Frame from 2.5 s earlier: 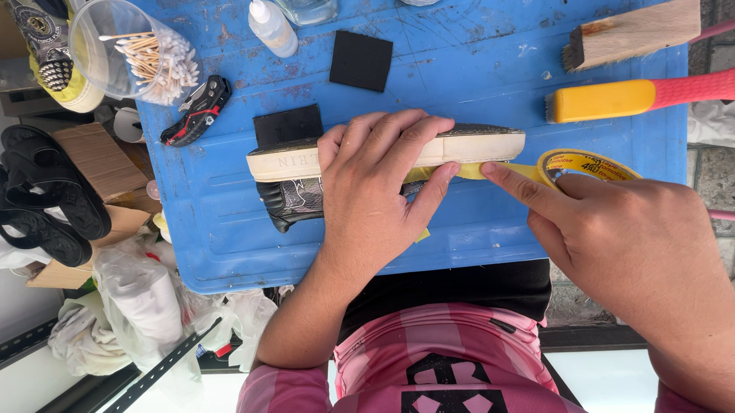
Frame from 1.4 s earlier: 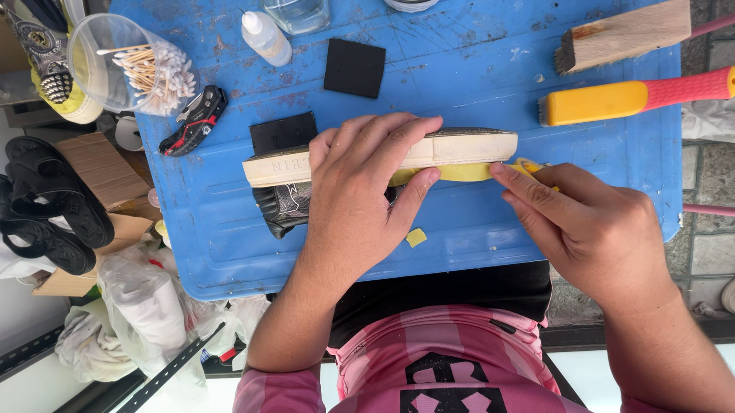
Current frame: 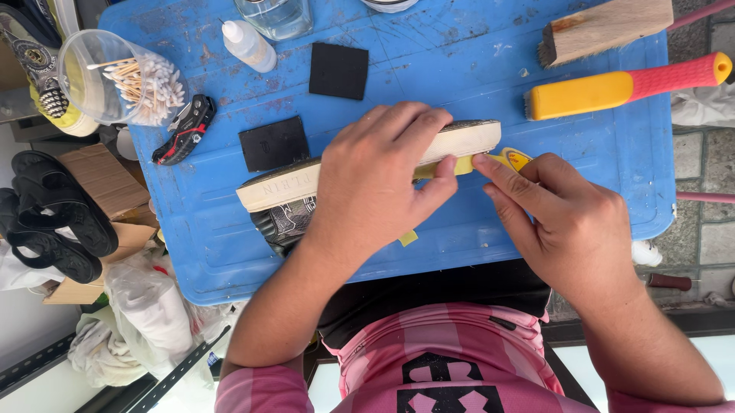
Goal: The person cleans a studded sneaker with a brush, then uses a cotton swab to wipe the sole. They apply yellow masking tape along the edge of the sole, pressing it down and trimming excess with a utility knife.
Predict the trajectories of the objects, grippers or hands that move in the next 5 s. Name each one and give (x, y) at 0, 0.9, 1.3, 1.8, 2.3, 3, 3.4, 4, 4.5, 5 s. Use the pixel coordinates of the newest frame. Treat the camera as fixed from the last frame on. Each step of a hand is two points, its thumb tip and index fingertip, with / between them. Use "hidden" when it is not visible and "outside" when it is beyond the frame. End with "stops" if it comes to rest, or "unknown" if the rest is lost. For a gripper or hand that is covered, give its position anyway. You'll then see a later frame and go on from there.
studded camouflage slip-on sneaker: (370, 178) (369, 174) (368, 180) (397, 318) (429, 352) (423, 344) (421, 347) (412, 350) (416, 342) (414, 341)
yellow masking tape roll: (523, 169) (521, 167) (549, 170) (584, 269) (534, 339) (542, 386) outside (546, 393) (588, 268) (545, 284)
left hand: (449, 164)/(443, 124) (462, 151)/(487, 106) (466, 147)/(494, 104) (433, 280)/(480, 181) (442, 360)/(465, 294) (431, 343)/(460, 310) (423, 353)/(455, 316) (416, 364)/(456, 313) (451, 295)/(480, 285) (427, 301)/(447, 253)
right hand: (491, 194)/(482, 160) (512, 177)/(501, 148) (518, 184)/(537, 162) (554, 217)/(575, 195) (523, 287)/(523, 289) (551, 342)/(559, 310) (541, 387)/(537, 358) (564, 338)/(562, 321) (575, 223)/(588, 201) (523, 234)/(530, 223)

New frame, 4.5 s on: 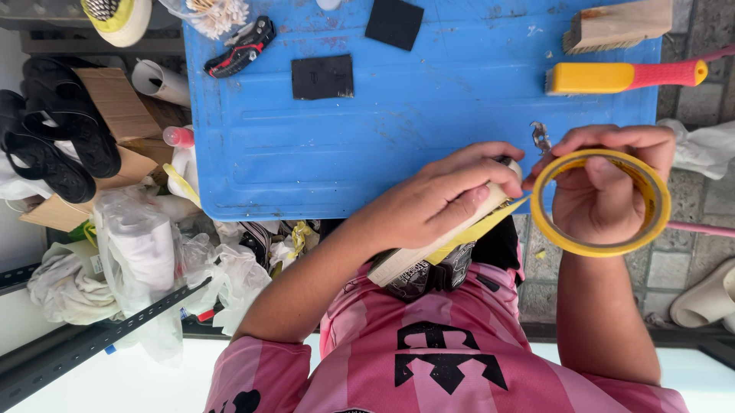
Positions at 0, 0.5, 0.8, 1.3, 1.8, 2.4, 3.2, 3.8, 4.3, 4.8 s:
studded camouflage slip-on sneaker: (442, 241) (440, 241) (437, 228) (436, 219) (444, 218) (446, 219) (449, 216) (446, 216) stops
yellow masking tape roll: (601, 202) (569, 197) (570, 156) (587, 164) (575, 164) (573, 171) (566, 176) (558, 178) (558, 176) (547, 194)
left hand: (486, 195)/(512, 193) (461, 201)/(485, 164) (454, 162)/(482, 143) (452, 171)/(481, 144) (447, 232)/(483, 140) (444, 208)/(484, 137) (455, 202)/(488, 137) (473, 182)/(487, 142) (479, 179)/(483, 144) (464, 185)/(475, 149)
right hand: (597, 158)/(610, 143) (559, 149)/(566, 140) (556, 110)/(570, 89) (580, 108)/(593, 100) (576, 108)/(599, 100) (584, 118)/(608, 116) (582, 126)/(606, 121) (571, 132)/(591, 130) (571, 129)/(592, 127) (564, 145)/(587, 140)

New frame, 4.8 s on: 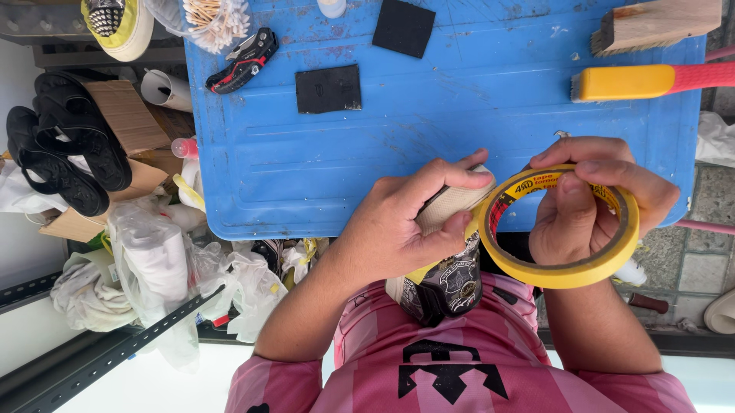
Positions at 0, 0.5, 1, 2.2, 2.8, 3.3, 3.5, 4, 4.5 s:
studded camouflage slip-on sneaker: (443, 252) (441, 254) (438, 256) (417, 255) (423, 250) (422, 251) (433, 244) (390, 215) (355, 156)
yellow masking tape roll: (558, 226) (570, 224) (559, 224) (541, 225) (575, 239) (585, 228) (605, 232) (587, 177) (541, 169)
left hand: (467, 216)/(477, 180) (463, 222)/(474, 191) (449, 223)/(462, 195) (415, 200)/(453, 190) (422, 209)/(461, 201) (420, 213)/(460, 185) (423, 203)/(461, 162) (391, 200)/(387, 134) (360, 161)/(343, 129)
right hand: (577, 174)/(603, 168) (588, 171)/(613, 175) (578, 183)/(604, 180) (533, 197)/(580, 196) (562, 165)/(544, 164) (606, 170)/(581, 176) (620, 170)/(602, 170) (565, 162)/(594, 160) (529, 186)/(578, 173)

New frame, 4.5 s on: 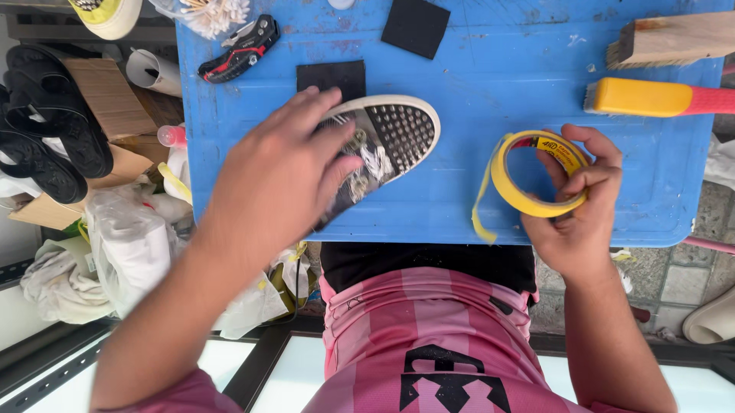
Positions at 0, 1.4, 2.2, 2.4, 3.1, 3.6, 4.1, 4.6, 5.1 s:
studded camouflage slip-on sneaker: (350, 158) (296, 180) (296, 180) (296, 180) (301, 174) (302, 169) (302, 168) (356, 175) (374, 180)
yellow masking tape roll: (540, 173) (472, 151) (498, 176) (521, 144) (525, 125) stops
left hand: (356, 165)/(339, 131) (448, 211)/(428, 169) (449, 201)/(460, 199) (407, 293)/(411, 283) (327, 213)/(294, 227) (323, 206)/(293, 215) (327, 182)/(311, 177) (391, 233)/(387, 224) (407, 248)/(400, 239)
right hand: (527, 190)/(576, 178) (462, 196)/(458, 176) (472, 212)/(489, 205) (487, 174)/(498, 167) (404, 198)/(390, 170) (399, 206)/(383, 180) (412, 182)/(430, 120) (362, 206)/(359, 138) (330, 213)/(356, 112)

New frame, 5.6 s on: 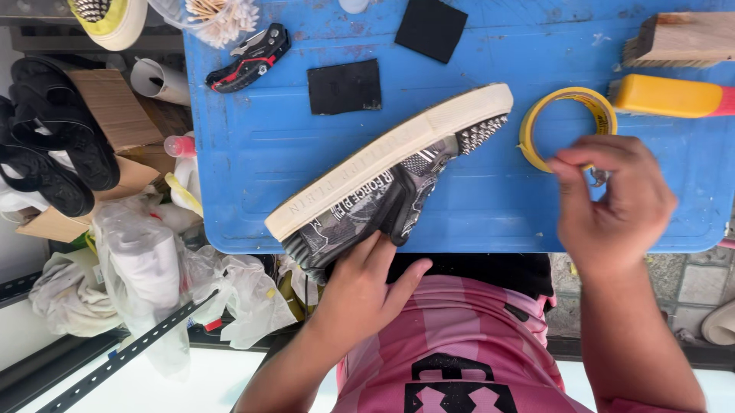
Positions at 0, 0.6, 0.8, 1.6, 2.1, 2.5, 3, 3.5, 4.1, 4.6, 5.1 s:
yellow masking tape roll: (568, 130) (568, 130) (568, 130) (568, 130) (581, 130) (533, 182) (520, 175) (501, 150) (541, 155) (540, 166) (532, 167)
left hand: (423, 268)/(400, 226) (526, 300)/(486, 169) (572, 353)/(551, 213) (531, 359)/(554, 331) (436, 248)/(433, 226) (495, 240)/(479, 193) (451, 233)/(439, 222) (419, 193)/(401, 181) (409, 181)/(393, 181) (405, 176)/(389, 179) (405, 173)/(387, 174)
right hand: (552, 164)/(570, 170) (487, 342)/(446, 254) (632, 304)/(583, 177) (662, 253)/(620, 244) (551, 180)/(563, 164) (504, 230)/(531, 212) (485, 228)/(505, 201) (492, 213)/(499, 174) (498, 206)/(461, 162) (501, 205)/(451, 168) (502, 196)/(446, 165)

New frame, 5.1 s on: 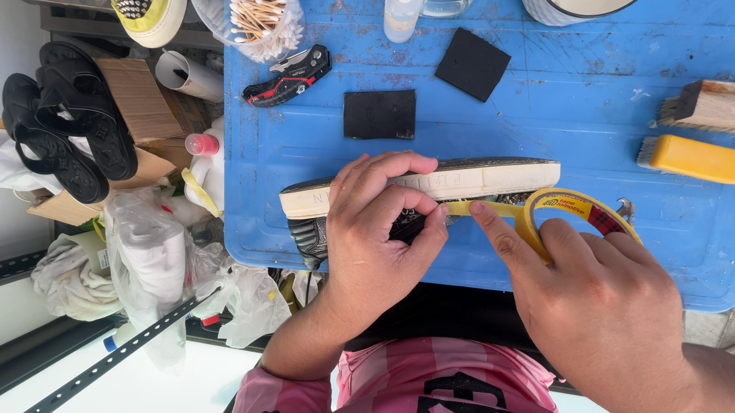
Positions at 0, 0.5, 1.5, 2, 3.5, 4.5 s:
yellow masking tape roll: (579, 229) (583, 226) (581, 234) (568, 227) (595, 224) (593, 224)
left hand: (442, 214)/(426, 214) (440, 213)/(426, 216) (439, 213)/(418, 213) (440, 201)/(426, 170) (474, 204)/(470, 147) (489, 195)/(494, 147)
right hand: (537, 247)/(484, 209) (536, 246)/(480, 206) (529, 247)/(479, 205) (528, 244)/(487, 203) (537, 244)/(496, 204) (527, 260)/(501, 205)

